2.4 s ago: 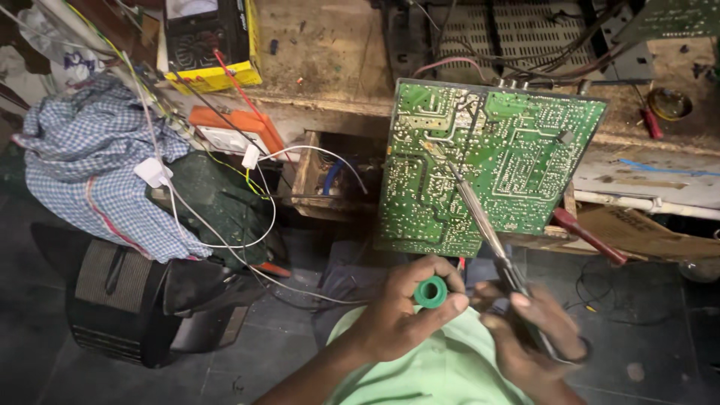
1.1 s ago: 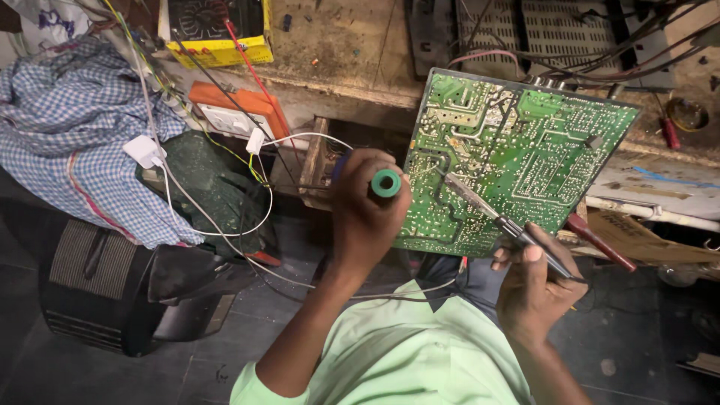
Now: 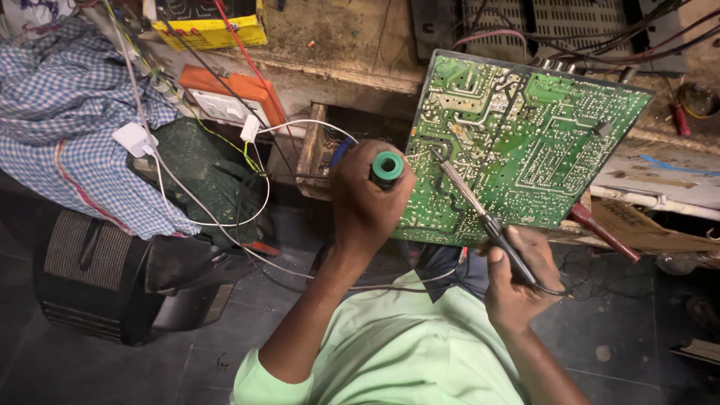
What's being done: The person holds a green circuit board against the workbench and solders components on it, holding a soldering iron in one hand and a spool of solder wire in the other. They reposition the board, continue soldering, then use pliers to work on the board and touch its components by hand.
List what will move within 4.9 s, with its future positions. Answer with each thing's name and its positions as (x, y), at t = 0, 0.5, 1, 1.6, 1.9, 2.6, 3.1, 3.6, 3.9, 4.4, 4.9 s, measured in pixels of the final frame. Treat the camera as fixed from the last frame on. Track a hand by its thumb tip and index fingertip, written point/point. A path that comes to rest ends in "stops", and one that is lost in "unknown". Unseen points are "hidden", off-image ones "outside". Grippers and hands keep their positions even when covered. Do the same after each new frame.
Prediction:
green solder wire spool: (387, 168) (384, 167) (383, 167) (385, 167) (385, 166) (369, 166) (368, 167) (367, 167) (370, 168) (378, 168) (383, 161)
left hand: (404, 163)/(395, 162) (402, 163)/(394, 162) (401, 163)/(393, 162) (402, 162)/(393, 161) (402, 161)/(393, 160) (388, 162)/(387, 158) (387, 161)/(386, 159) (386, 163)/(385, 161) (389, 164)/(386, 161) (396, 161)/(389, 160) (415, 151)/(408, 143)

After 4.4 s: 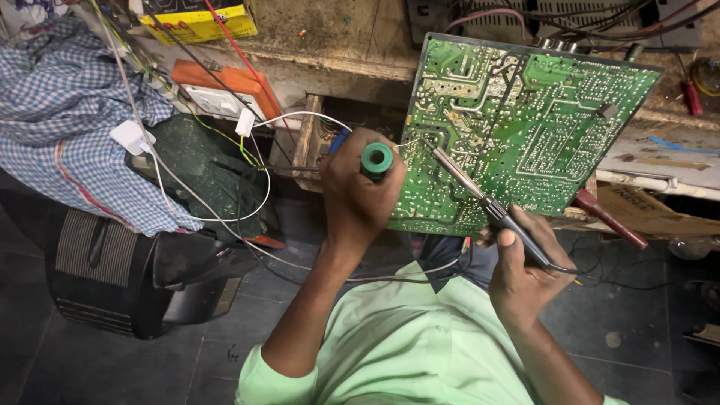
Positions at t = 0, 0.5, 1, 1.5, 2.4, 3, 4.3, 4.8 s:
soldering iron: (491, 207) (487, 209) (481, 208) (479, 210) (551, 207) (530, 192) (520, 189) (517, 190)
green solder wire spool: (377, 159) (381, 151) (378, 151) (377, 150) (368, 190) (435, 132) (421, 129) (407, 129)
left hand: (395, 151)/(387, 150) (413, 140)/(406, 132) (408, 135)/(401, 134) (404, 133)/(398, 132) (400, 185)/(393, 186) (450, 125)/(447, 118) (438, 118)/(439, 109) (415, 127)/(422, 102)
right hand: (508, 232)/(514, 208) (500, 232)/(509, 210) (497, 232)/(505, 211) (493, 233)/(499, 210) (575, 236)/(575, 217) (549, 214)/(552, 193) (539, 214)/(540, 192) (532, 214)/(536, 193)

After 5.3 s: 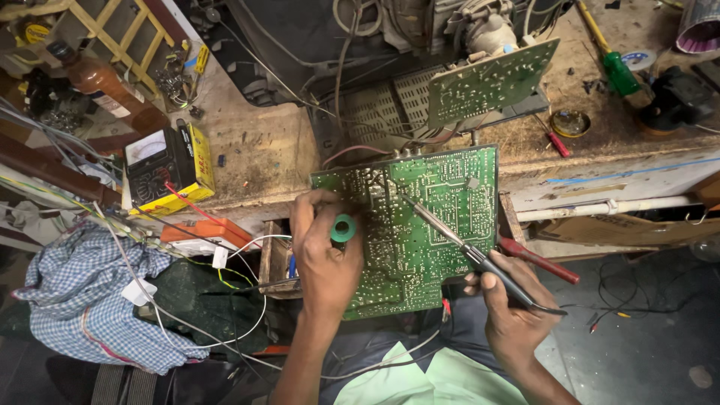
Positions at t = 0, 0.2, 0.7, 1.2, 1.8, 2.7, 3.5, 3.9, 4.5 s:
soldering iron: (472, 253) (475, 252) (481, 249) (478, 249) (477, 250) (486, 246) (489, 244) (487, 243) (482, 247)
green solder wire spool: (342, 230) (342, 230) (335, 232) (334, 233) (330, 234) (297, 250) (293, 255) (292, 257) (349, 232)
left hand: (356, 222)/(350, 207) (355, 222)/(349, 210) (352, 220)/(345, 211) (352, 220)/(343, 212) (348, 222)/(339, 213) (311, 245)/(307, 237) (307, 249)/(303, 242) (306, 251)/(302, 243) (365, 218)/(357, 206)
right hand: (491, 274)/(493, 251) (493, 273)/(496, 250) (502, 271)/(503, 250) (499, 269)/(499, 248) (498, 270)/(498, 248) (506, 266)/(507, 244) (510, 263)/(509, 240) (509, 263)/(507, 240) (501, 267)/(503, 245)

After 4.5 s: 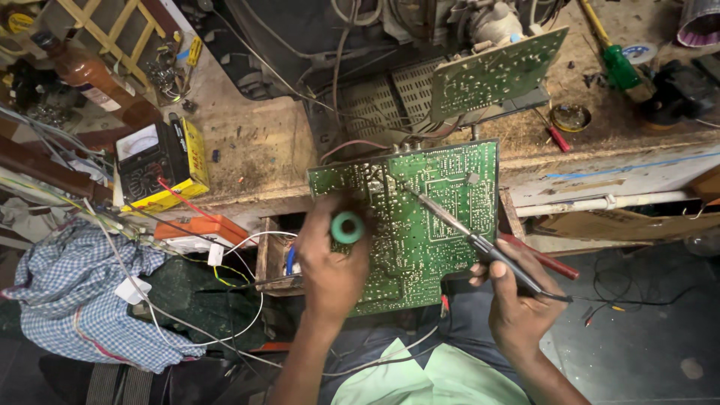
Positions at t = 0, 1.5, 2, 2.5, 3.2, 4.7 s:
green solder wire spool: (347, 228) (354, 209) (373, 197) (376, 196) (327, 215) (346, 214)
left hand: (363, 215)/(355, 202) (368, 204)/(355, 187) (377, 195)/(370, 180) (381, 192)/(372, 179) (344, 211)/(322, 195) (359, 223)/(335, 196)

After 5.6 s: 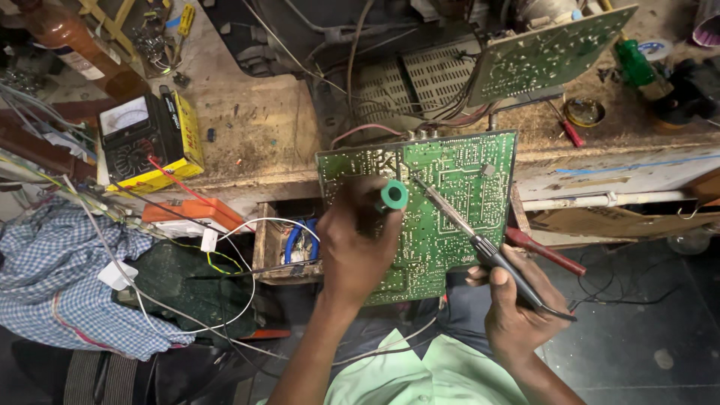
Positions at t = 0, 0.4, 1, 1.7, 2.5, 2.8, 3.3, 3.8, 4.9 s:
soldering iron: (483, 245) (482, 246) (485, 241) (485, 242) (479, 247) (483, 244) (480, 245) (523, 226) (549, 204)
green solder wire spool: (393, 196) (389, 196) (394, 194) (393, 191) (393, 192) (390, 193) (329, 201) (304, 222) (325, 227)
left hand: (397, 204)/(384, 183) (395, 204)/(380, 185) (400, 204)/(385, 182) (399, 199)/(384, 179) (399, 201)/(384, 182) (394, 202)/(378, 181) (343, 212)/(317, 186) (314, 231)/(290, 209) (335, 237)/(315, 217)
right hand: (503, 268)/(506, 245) (503, 268)/(505, 246) (507, 265)/(507, 242) (505, 265)/(507, 241) (494, 269)/(498, 248) (501, 267)/(503, 245) (497, 268)/(501, 245) (547, 246)/(543, 226) (582, 222)/(579, 205)

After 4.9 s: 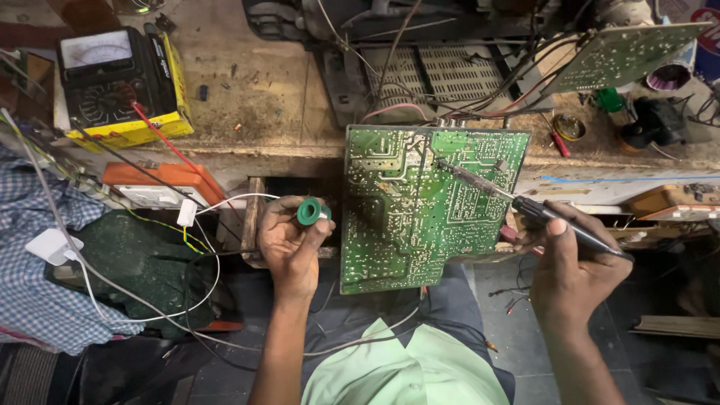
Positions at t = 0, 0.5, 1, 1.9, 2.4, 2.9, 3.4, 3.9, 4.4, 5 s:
soldering iron: (529, 207) (543, 184) (545, 179) (516, 219) (432, 257) (434, 243) (439, 240) (446, 245) (443, 249) (448, 244)
green solder wire spool: (312, 211) (315, 211) (316, 211) (275, 234) (247, 254) (251, 262) (255, 262) (259, 262) (265, 262) (269, 261)
left hand: (323, 223)/(301, 200) (327, 222)/(304, 200) (328, 222)/(305, 200) (285, 244)/(266, 224) (259, 264)/(237, 248) (265, 269)/(243, 254) (270, 269)/(248, 254) (274, 269)/(251, 254) (279, 269)/(257, 254) (283, 268)/(262, 253)
right hand: (558, 224)/(554, 210) (574, 194)/(569, 186) (580, 188)/(572, 176) (545, 239)/(533, 223) (444, 276)/(449, 254) (449, 262)/(449, 242) (453, 261)/(453, 239) (459, 266)/(461, 246) (450, 272)/(462, 251) (452, 273)/(467, 250)

